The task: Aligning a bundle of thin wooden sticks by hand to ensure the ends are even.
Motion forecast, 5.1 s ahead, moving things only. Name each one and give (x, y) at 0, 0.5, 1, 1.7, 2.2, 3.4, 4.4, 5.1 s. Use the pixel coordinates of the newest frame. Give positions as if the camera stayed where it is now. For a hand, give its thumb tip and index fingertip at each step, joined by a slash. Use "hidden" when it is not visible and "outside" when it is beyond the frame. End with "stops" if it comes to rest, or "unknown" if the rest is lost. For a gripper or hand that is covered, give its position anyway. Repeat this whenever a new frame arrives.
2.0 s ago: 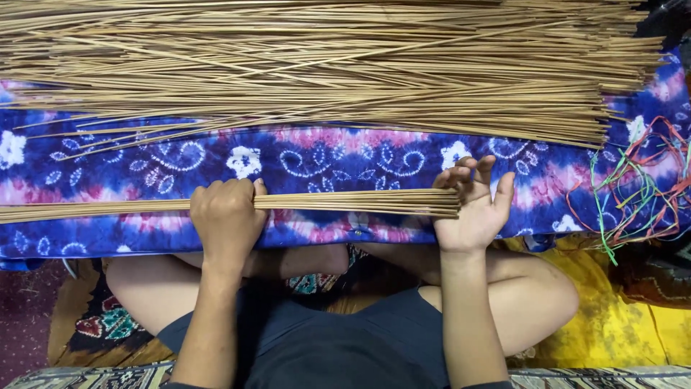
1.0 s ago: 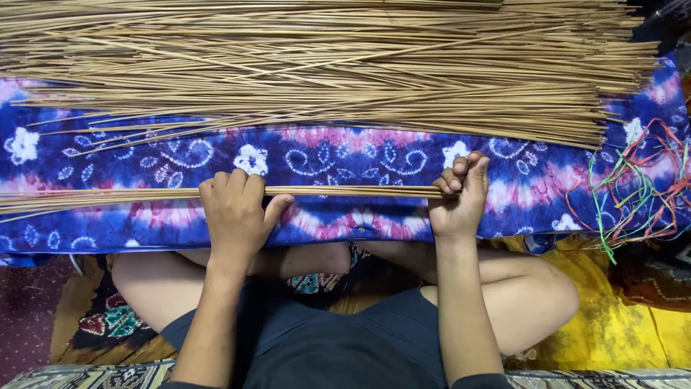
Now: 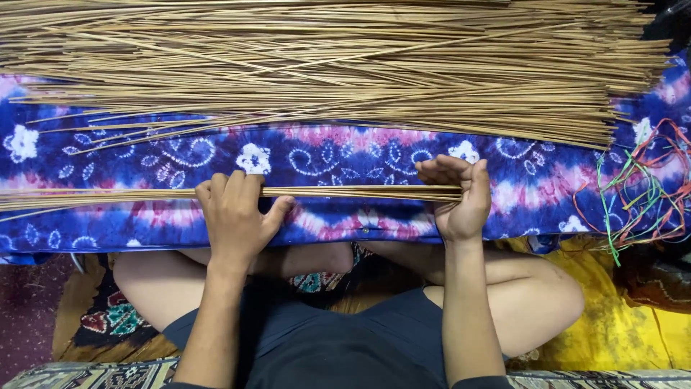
small bundle of thin wooden sticks: (231, 192) (227, 189) (222, 194) (215, 191) (207, 193) (209, 198) (222, 205) (230, 207)
left hand: (295, 193)/(262, 187) (294, 191)/(258, 191) (295, 195)/(259, 200) (286, 192)/(256, 186) (291, 198)/(259, 189) (291, 199)/(259, 198) (296, 209)/(274, 203) (314, 213)/(280, 210)
right hand: (493, 165)/(444, 155) (468, 164)/(422, 170) (490, 167)/(445, 154) (428, 164)/(403, 179) (462, 163)/(431, 172) (474, 163)/(447, 158) (493, 180)/(452, 160) (513, 176)/(511, 173)

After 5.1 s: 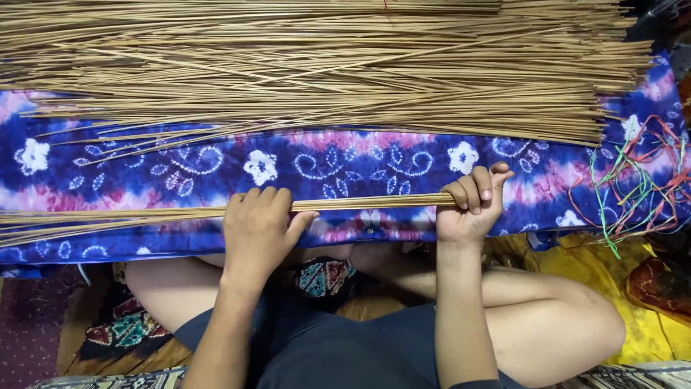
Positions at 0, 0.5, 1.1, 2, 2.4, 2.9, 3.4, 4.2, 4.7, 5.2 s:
small bundle of thin wooden sticks: (234, 211) (240, 206) (240, 205) (229, 200) (229, 201) (227, 197) (226, 196) (223, 200) (219, 204) (219, 204)
left hand: (316, 215)/(283, 213) (311, 211)/(276, 213) (312, 204)/(276, 210) (309, 203)/(271, 203) (312, 201)/(274, 201) (300, 197)/(289, 188) (298, 198)/(287, 189) (298, 193)/(291, 181) (305, 144)/(301, 132) (296, 144)/(291, 140)
right hand: (510, 173)/(508, 170) (514, 167)/(462, 146) (482, 165)/(433, 153) (434, 176)/(407, 183) (383, 204)/(385, 187) (393, 197)/(400, 184) (398, 196)/(399, 184) (392, 196)/(395, 176) (395, 140)/(394, 121) (392, 143)/(392, 136)

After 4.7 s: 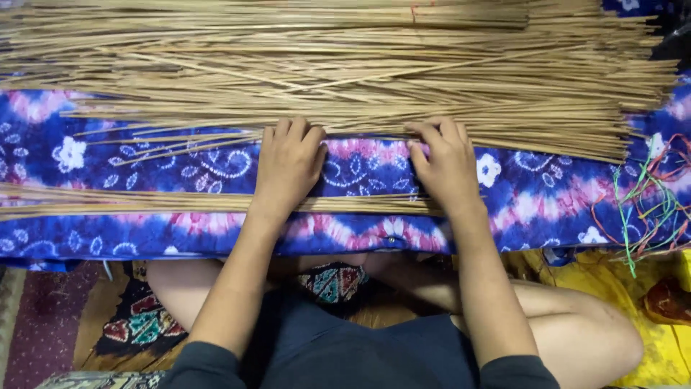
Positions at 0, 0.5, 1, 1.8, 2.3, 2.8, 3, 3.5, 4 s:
single thin wooden stick: hidden (314, 146) (294, 176) (261, 211) (267, 221) (265, 228) (269, 226) (300, 223) (305, 203)
left hand: (324, 148)/(321, 137) (315, 149)/(310, 145) (255, 191)/(247, 183) (239, 205)/(227, 214) (289, 214)/(279, 220) (309, 223)/(301, 227) (292, 222)/(287, 223) (288, 223)/(280, 222) (228, 208)/(220, 215)
right hand: (410, 147)/(410, 129) (408, 151)/(407, 144) (407, 173)/(410, 176) (413, 202)/(412, 202) (392, 213)/(388, 210) (372, 226)/(371, 222) (393, 223)/(391, 217) (394, 222)/(393, 218) (419, 208)/(415, 205)

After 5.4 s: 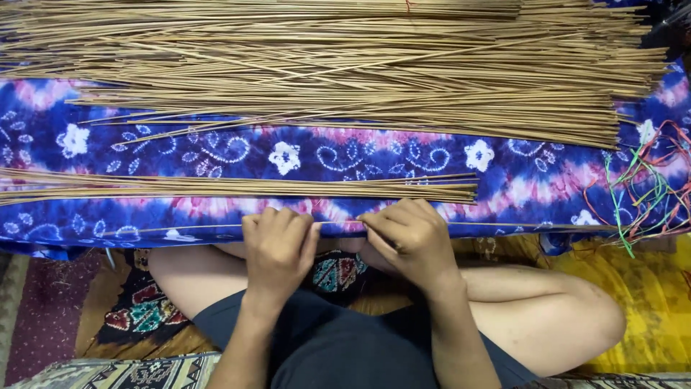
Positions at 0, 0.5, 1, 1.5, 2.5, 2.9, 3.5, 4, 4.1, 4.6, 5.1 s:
single thin wooden stick: (297, 224) (267, 225) (284, 226) (257, 224) (259, 226) (258, 218) (282, 213) (270, 205) (269, 201) (264, 216) (270, 224)
left hand: (320, 219)/(313, 224) (325, 218)/(324, 219) (319, 221)/(315, 220) (313, 213)/(317, 211) (299, 219)/(293, 220) (292, 214)/(287, 215) (288, 215)/(284, 215) (268, 206)/(263, 206) (260, 203)/(252, 203) (278, 213)/(272, 215) (285, 219)/(285, 219)
right hand: (369, 223)/(362, 221) (349, 220)/(347, 220) (354, 223)/(352, 220) (358, 211)/(357, 208) (346, 214)/(348, 215) (355, 209)/(354, 208) (378, 208)/(372, 204) (411, 197)/(407, 192) (418, 196)/(414, 191) (416, 203)/(416, 202) (400, 215)/(396, 211)

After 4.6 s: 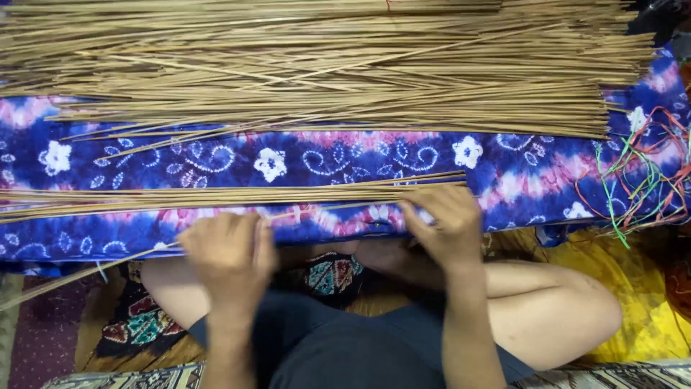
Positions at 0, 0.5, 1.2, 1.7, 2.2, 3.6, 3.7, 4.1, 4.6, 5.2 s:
single thin wooden stick: (250, 221) (257, 229) (268, 220) (254, 214) (240, 205) hidden hidden hidden hidden hidden
left hand: (265, 218)/(259, 220) (273, 223)/(273, 223) (258, 219)/(258, 219) (254, 215)/(251, 212) (243, 207)/(242, 202) (287, 195)/(272, 181) (284, 194)/(266, 180) (269, 194)/(250, 179) stops
right hand: (405, 201)/(405, 201) (389, 214)/(385, 211) (390, 208)/(389, 206) (398, 202)/(393, 199) (423, 190)/(421, 185) (441, 195)/(441, 172) (437, 193)/(439, 176) (420, 198)/(427, 184) (427, 208)/(434, 194) (422, 205)/(431, 191)

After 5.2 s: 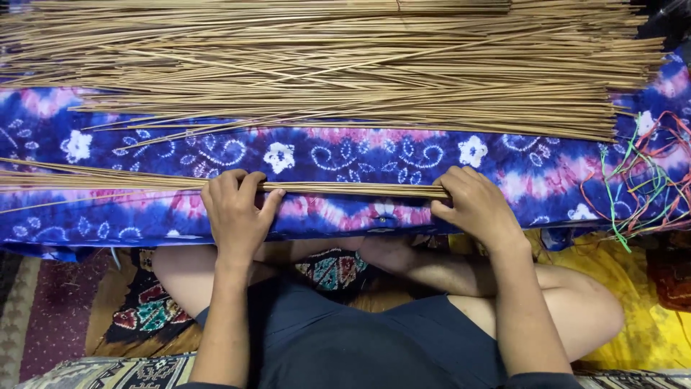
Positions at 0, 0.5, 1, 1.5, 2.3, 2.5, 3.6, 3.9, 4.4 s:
left hand: (283, 191)/(262, 180) (289, 168)/(276, 177) (308, 167)/(296, 180) (317, 161)/(299, 180) (320, 185)/(307, 188) (310, 184)/(293, 196) (297, 166)/(291, 185) (298, 166)/(294, 183) (326, 179)/(308, 181)
right hand: (431, 205)/(441, 191) (408, 193)/(411, 170) (474, 145)/(421, 139) (502, 157)/(472, 140) (512, 147)/(498, 146) (523, 152)/(505, 156) (538, 151)/(460, 122) (485, 153)/(432, 145) (495, 148)/(494, 143)

